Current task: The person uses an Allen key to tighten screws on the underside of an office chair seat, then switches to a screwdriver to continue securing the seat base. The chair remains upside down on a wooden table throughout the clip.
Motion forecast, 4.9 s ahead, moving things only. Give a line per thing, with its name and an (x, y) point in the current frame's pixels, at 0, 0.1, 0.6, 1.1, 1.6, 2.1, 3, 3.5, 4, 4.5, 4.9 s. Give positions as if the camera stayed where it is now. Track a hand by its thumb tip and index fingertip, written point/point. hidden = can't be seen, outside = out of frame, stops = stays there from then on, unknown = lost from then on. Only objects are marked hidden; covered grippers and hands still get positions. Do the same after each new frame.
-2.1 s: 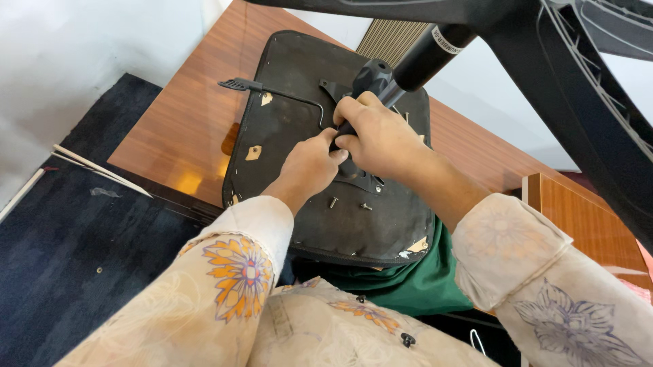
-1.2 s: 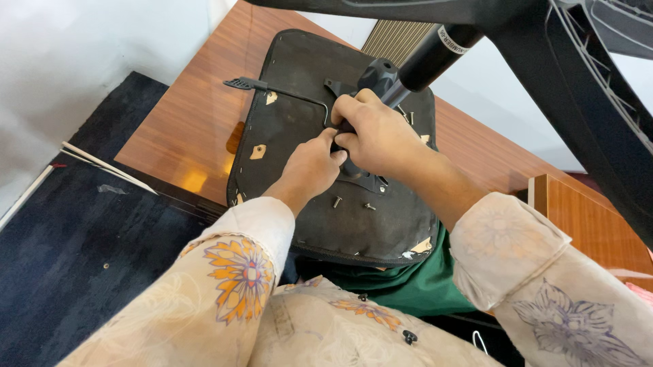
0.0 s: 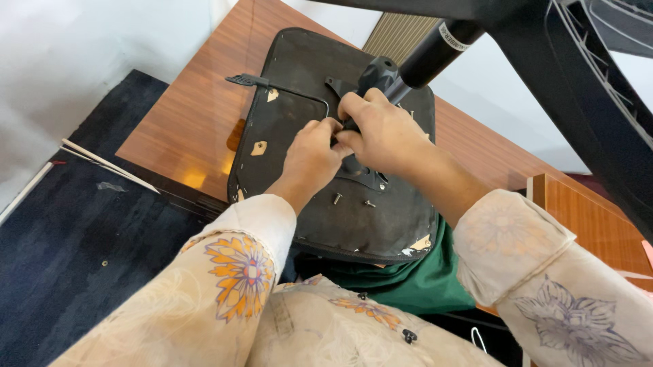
left hand: (350, 144)/(339, 131) (350, 143)/(337, 134) (351, 146)/(341, 132) (351, 145)/(343, 132) (347, 147)/(342, 135) (308, 204)/(310, 172) (305, 213)/(321, 186) (307, 216)/(321, 194) (300, 195)/(301, 183) (353, 151)/(336, 124) (351, 142)/(342, 129)
right hand: (342, 138)/(349, 119) (345, 141)/(341, 122) (339, 136)/(340, 123) (340, 134)/(348, 118) (335, 133)/(345, 118) (340, 135)/(342, 116) (357, 138)/(346, 118) (352, 127)/(355, 109) (347, 134)/(356, 118) (339, 129)/(352, 112) (343, 138)/(363, 122)

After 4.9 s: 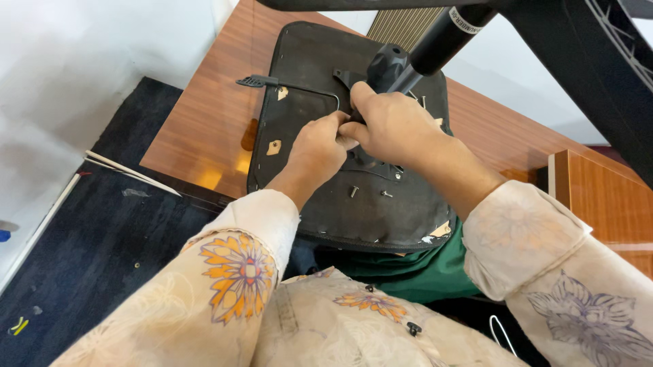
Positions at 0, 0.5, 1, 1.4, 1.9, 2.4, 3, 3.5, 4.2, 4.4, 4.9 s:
black-handled screwdriver: (355, 118) (340, 119) (336, 134) (345, 133) (342, 133) (339, 134) (351, 108) (349, 112) (344, 119) (344, 118) (350, 118)
right hand: (349, 130)/(369, 112) (339, 126)/(345, 115) (335, 126)/(347, 114) (345, 122)/(353, 114) (342, 123)/(356, 115) (339, 127)/(348, 114) (343, 118)/(363, 104) (340, 118)/(354, 104) (347, 130)/(342, 112) (341, 128)/(346, 113) (344, 128)/(354, 109)

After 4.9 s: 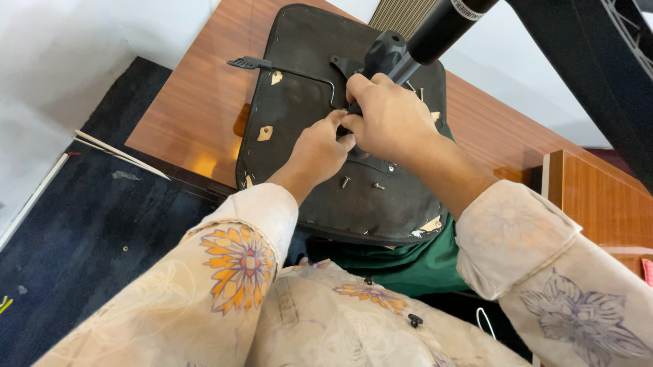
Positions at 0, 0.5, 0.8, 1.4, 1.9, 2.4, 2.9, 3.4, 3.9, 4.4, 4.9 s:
black-handled screwdriver: (352, 111) (353, 118) (352, 119) (352, 120) (353, 118) (348, 115) (348, 107) (350, 125) (346, 121) (353, 114) (354, 118)
left hand: (354, 137)/(347, 117) (349, 145)/(345, 116) (349, 146)/(346, 115) (348, 149)/(344, 116) (347, 151)/(342, 117) (343, 157)/(336, 117) (344, 156)/(335, 118) (362, 135)/(349, 121) (357, 127)/(353, 118) (356, 133)/(351, 114) (357, 137)/(350, 124)
right hand: (346, 122)/(356, 103) (349, 130)/(352, 109) (350, 131)/(351, 109) (353, 131)/(342, 108) (350, 127)/(343, 104) (348, 124)/(342, 103) (339, 120)/(351, 99) (339, 110)/(365, 105) (343, 113)/(354, 105) (351, 124)/(354, 106) (354, 129)/(352, 113)

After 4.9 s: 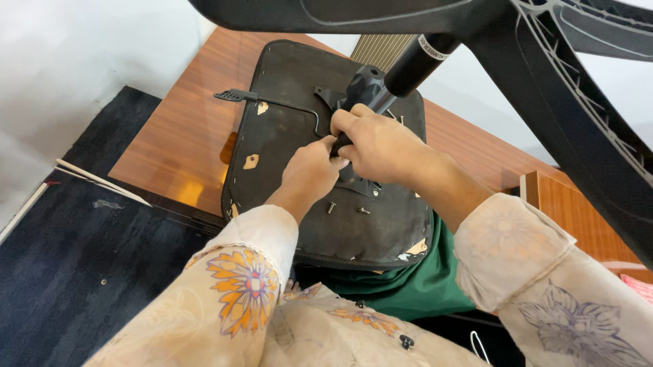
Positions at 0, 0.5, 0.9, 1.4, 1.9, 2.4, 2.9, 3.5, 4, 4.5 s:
left hand: (346, 159)/(338, 147) (347, 160)/(340, 147) (345, 157)/(338, 148) (338, 157)/(333, 144) (342, 163)/(332, 151) (342, 166)/(335, 154) (342, 161)/(328, 151) (338, 161)/(329, 148) (341, 162)/(333, 147) (332, 179)/(324, 156)
right hand: (343, 153)/(341, 138) (349, 153)/(341, 132) (330, 145)/(344, 132) (330, 148)/(337, 139) (342, 157)/(335, 140) (342, 157)/(342, 134) (329, 143)/(350, 132) (327, 139)/(343, 130) (336, 151)/(341, 132) (340, 163)/(337, 136)

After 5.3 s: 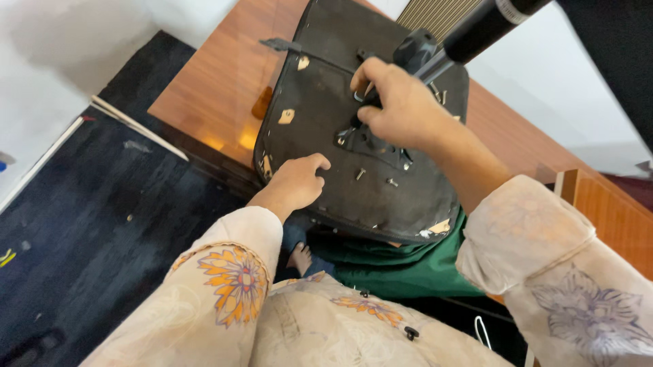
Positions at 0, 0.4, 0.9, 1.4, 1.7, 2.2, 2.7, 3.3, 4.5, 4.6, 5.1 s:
black-handled screwdriver: (371, 104) (384, 90) (389, 94) (402, 97) (391, 108) (369, 120) (398, 118) (364, 134) (383, 124) (382, 124) (378, 122)
left hand: (321, 179)/(325, 166) (317, 194)/(323, 178) (313, 192)/(321, 182) (306, 191)/(320, 183) (329, 178)/(333, 157) (365, 141)/(359, 128) (343, 163)/(349, 142) (342, 168)/(340, 132) (327, 174)/(339, 133) (328, 173)/(339, 134) unknown
right hand: (362, 115)/(362, 87) (369, 92)/(386, 77) (377, 104)/(389, 85) (388, 106)/(410, 89) (386, 120)/(400, 97) (365, 129)/(376, 110) (391, 121)/(412, 118) (365, 141)/(370, 120) (378, 141)/(383, 108) (381, 142)/(385, 115) (372, 133)/(382, 113)

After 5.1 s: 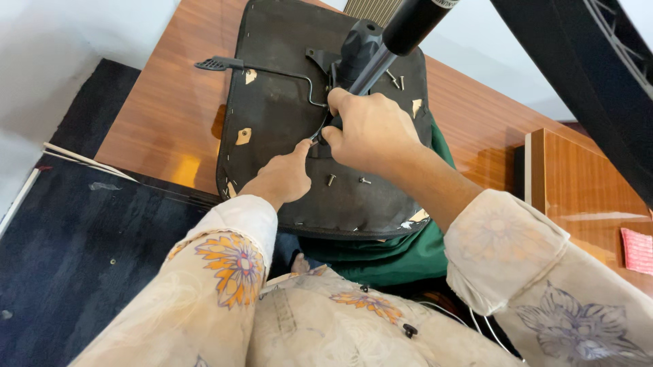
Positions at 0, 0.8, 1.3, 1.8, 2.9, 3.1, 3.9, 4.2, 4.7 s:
black-handled screwdriver: (335, 122) (337, 126) (335, 122) (335, 126) (335, 121) (352, 118) (326, 124) (333, 119) (345, 121)
right hand: (330, 134)/(338, 113) (336, 139)/(342, 118) (324, 125)/(343, 120) (333, 142)/(336, 115) (325, 129)/(334, 116) (340, 120)/(356, 116) (324, 135)/(329, 119) (323, 124)/(340, 115) (339, 134)/(349, 113)

